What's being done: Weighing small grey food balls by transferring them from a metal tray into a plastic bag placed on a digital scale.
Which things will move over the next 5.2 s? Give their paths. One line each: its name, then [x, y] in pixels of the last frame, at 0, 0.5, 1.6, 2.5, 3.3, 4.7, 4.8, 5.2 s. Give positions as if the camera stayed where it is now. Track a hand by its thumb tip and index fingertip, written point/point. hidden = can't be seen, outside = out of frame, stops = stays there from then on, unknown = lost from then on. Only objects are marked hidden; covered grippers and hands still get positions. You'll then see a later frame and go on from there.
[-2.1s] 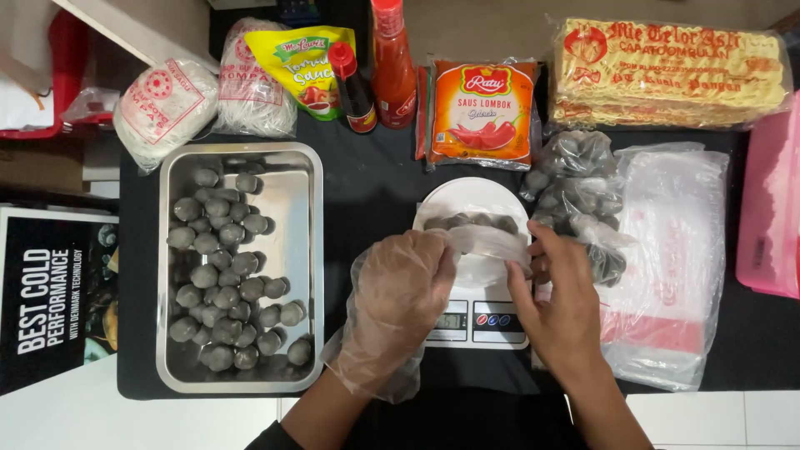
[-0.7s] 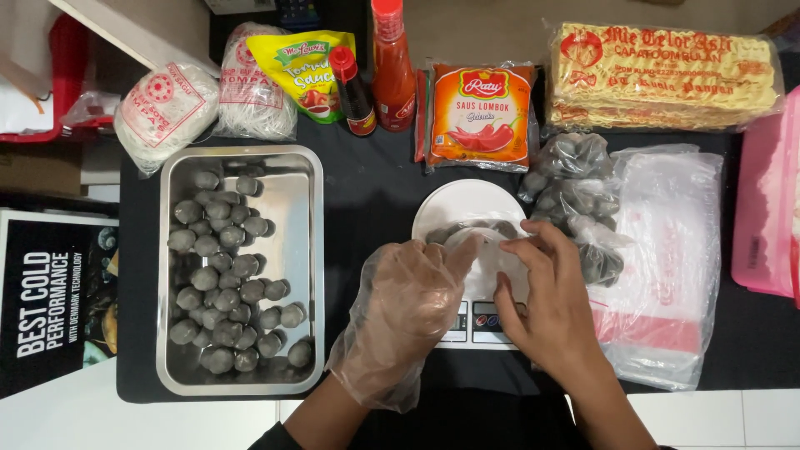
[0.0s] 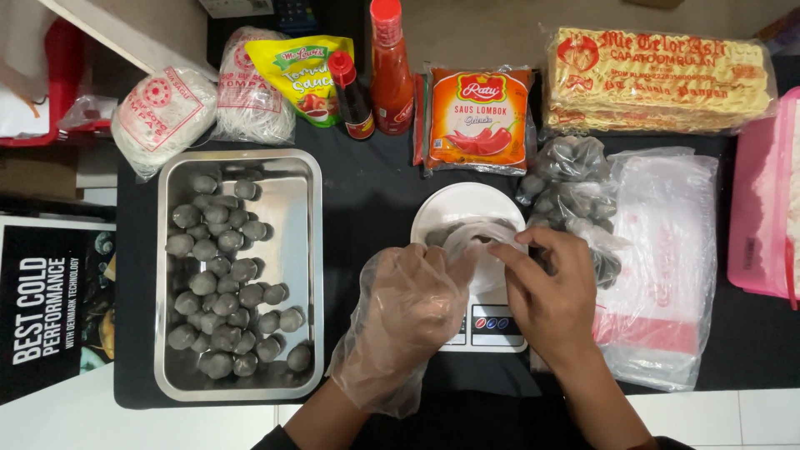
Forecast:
left hand: [459, 261]/[461, 259] [437, 303]/[449, 271] [237, 271]/[219, 242] [232, 287]/[217, 268] [250, 248]/[232, 237] [466, 260]/[492, 256] [463, 264]/[491, 252] [463, 269]/[494, 253]
right hand: [520, 254]/[495, 246] [549, 282]/[527, 272] [590, 285]/[569, 277] [583, 285]/[563, 278] [535, 293]/[538, 266] [521, 270]/[518, 250] stops

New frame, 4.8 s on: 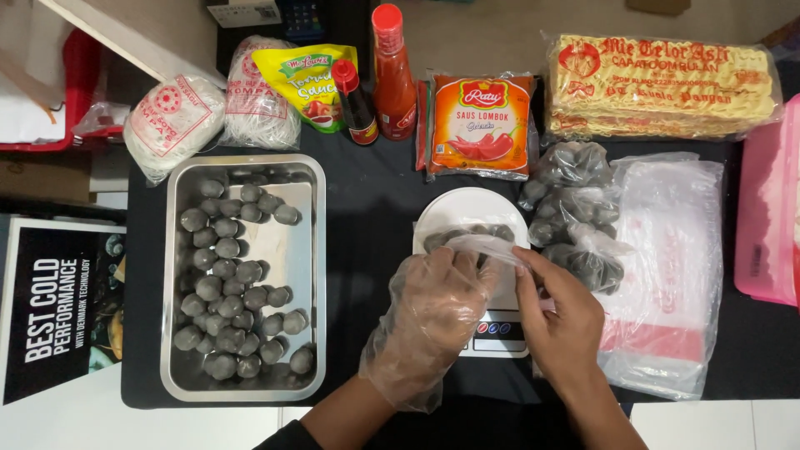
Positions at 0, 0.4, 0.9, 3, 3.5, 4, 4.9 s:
left hand: [464, 266]/[491, 254] [464, 271]/[495, 255] [419, 279]/[445, 267] [263, 200]/[252, 218] [336, 272]/[342, 250] [488, 281]/[510, 254] [475, 254]/[478, 261]
right hand: [522, 272]/[519, 251] [524, 272]/[521, 249] [515, 277]/[524, 246] [560, 288]/[560, 269] [518, 254]/[516, 244] [520, 261]/[515, 246] [519, 263]/[517, 247]

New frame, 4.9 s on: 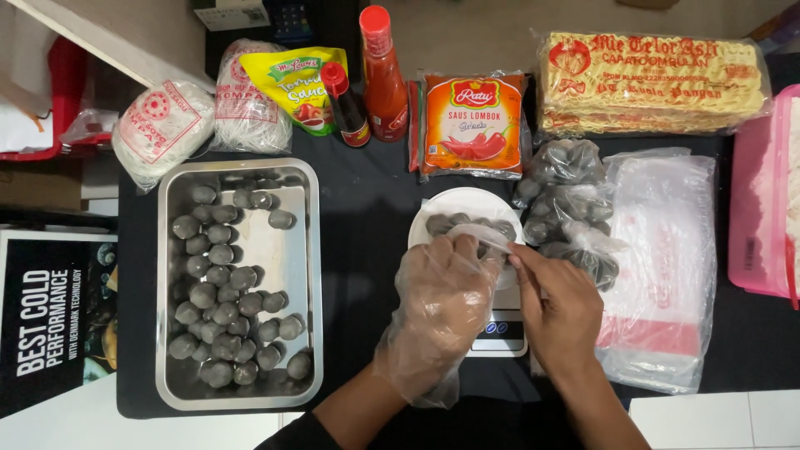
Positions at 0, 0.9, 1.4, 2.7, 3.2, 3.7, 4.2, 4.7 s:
left hand: [471, 255]/[475, 262] [460, 252]/[453, 231] [498, 265]/[436, 250] [427, 289]/[412, 245] [319, 281]/[314, 252] [252, 285]/[228, 253] [230, 296]/[217, 270] [221, 297]/[221, 293]
right hand: [516, 263]/[513, 247] [503, 258]/[512, 246] [507, 272]/[506, 247] [541, 305]/[561, 268] [599, 282]/[594, 278] [598, 285]/[593, 279] [581, 288]/[576, 282] [553, 296]/[548, 285]

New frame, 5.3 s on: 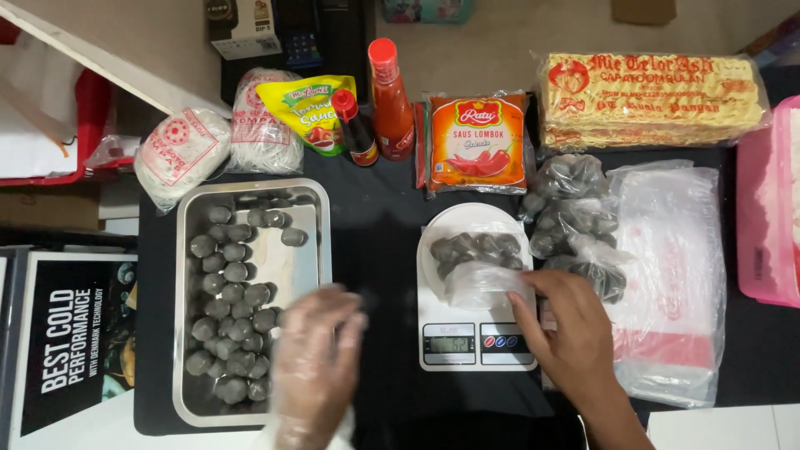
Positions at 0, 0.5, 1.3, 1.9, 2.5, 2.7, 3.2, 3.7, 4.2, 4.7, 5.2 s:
left hand: [354, 320]/[353, 303] [459, 321]/[468, 297] [468, 263]/[463, 230] [471, 262]/[462, 224] [479, 261]/[470, 229] [464, 280]/[474, 228] [467, 273]/[471, 258] [435, 324]/[429, 274] [290, 269]/[288, 232] [290, 270]/[302, 238] [297, 279]/[302, 241]
right hand: [514, 298]/[527, 279] [506, 284]/[506, 271] [503, 283]/[497, 271] [513, 283]/[505, 275] [514, 283]/[507, 274] [506, 289]/[508, 271] [507, 280]/[512, 269] [516, 302]/[532, 279] [549, 299]/[553, 285] [570, 304]/[563, 296] [526, 311]/[536, 291]

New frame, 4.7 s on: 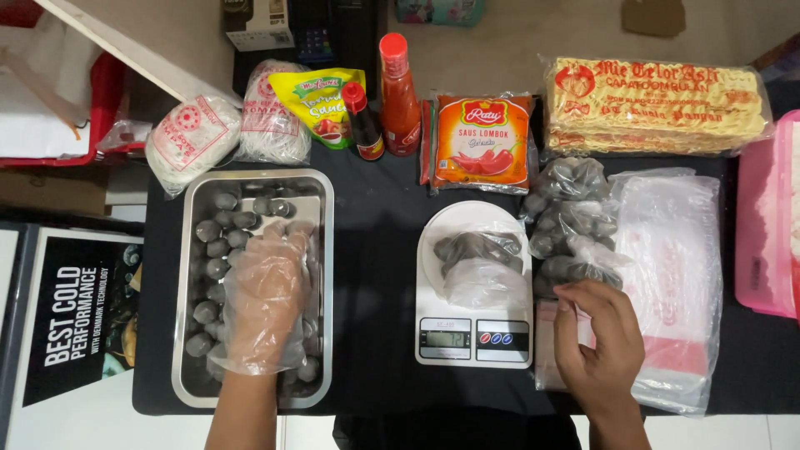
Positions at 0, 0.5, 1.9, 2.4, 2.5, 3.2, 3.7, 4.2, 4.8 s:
left hand: [294, 256]/[307, 225] [300, 263]/[307, 227] [464, 284]/[488, 267] [482, 262]/[470, 241] [472, 248]/[477, 229] [470, 269]/[479, 244] [476, 259]/[481, 228] [463, 264]/[475, 223] [449, 269]/[451, 254]
right hand: [568, 299]/[561, 291] [524, 304]/[534, 285] [517, 275]/[518, 265] [522, 281]/[512, 273] [522, 280]/[512, 274] [524, 288]/[510, 284] [526, 293]/[509, 291] [509, 290]/[515, 283] [500, 280]/[513, 273]

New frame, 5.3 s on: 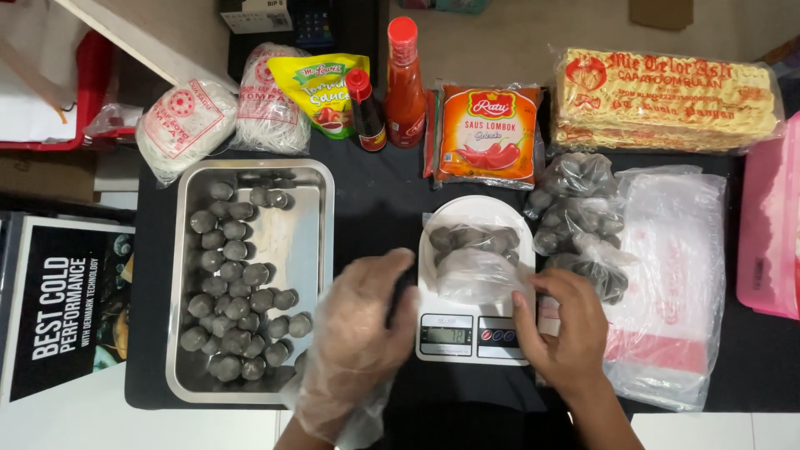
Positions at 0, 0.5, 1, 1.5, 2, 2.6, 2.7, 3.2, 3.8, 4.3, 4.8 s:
clear plastic bag of grey balls: [476, 257] [476, 257] [476, 257] [472, 254] [469, 249] [472, 241] [476, 242] [483, 248] [486, 260] [481, 264] [481, 265]
left hand: [413, 290]/[408, 254] [284, 227]/[283, 200] [273, 212]/[286, 188] [333, 266]/[352, 228] [459, 294]/[481, 273] [452, 258]/[447, 227] [460, 257]/[460, 222] [463, 274]/[462, 205] [467, 289]/[464, 223] [461, 289]/[464, 232] [456, 291]/[461, 228]
right hand: [519, 295]/[534, 281] [537, 292]/[540, 286] [537, 293]/[540, 287] [487, 271]/[485, 260] [489, 257]/[488, 246] [496, 261]/[484, 262] [499, 262]/[485, 264] [504, 267]/[488, 270] [520, 278]/[511, 268] [523, 280]/[513, 272] [515, 291]/[520, 271]

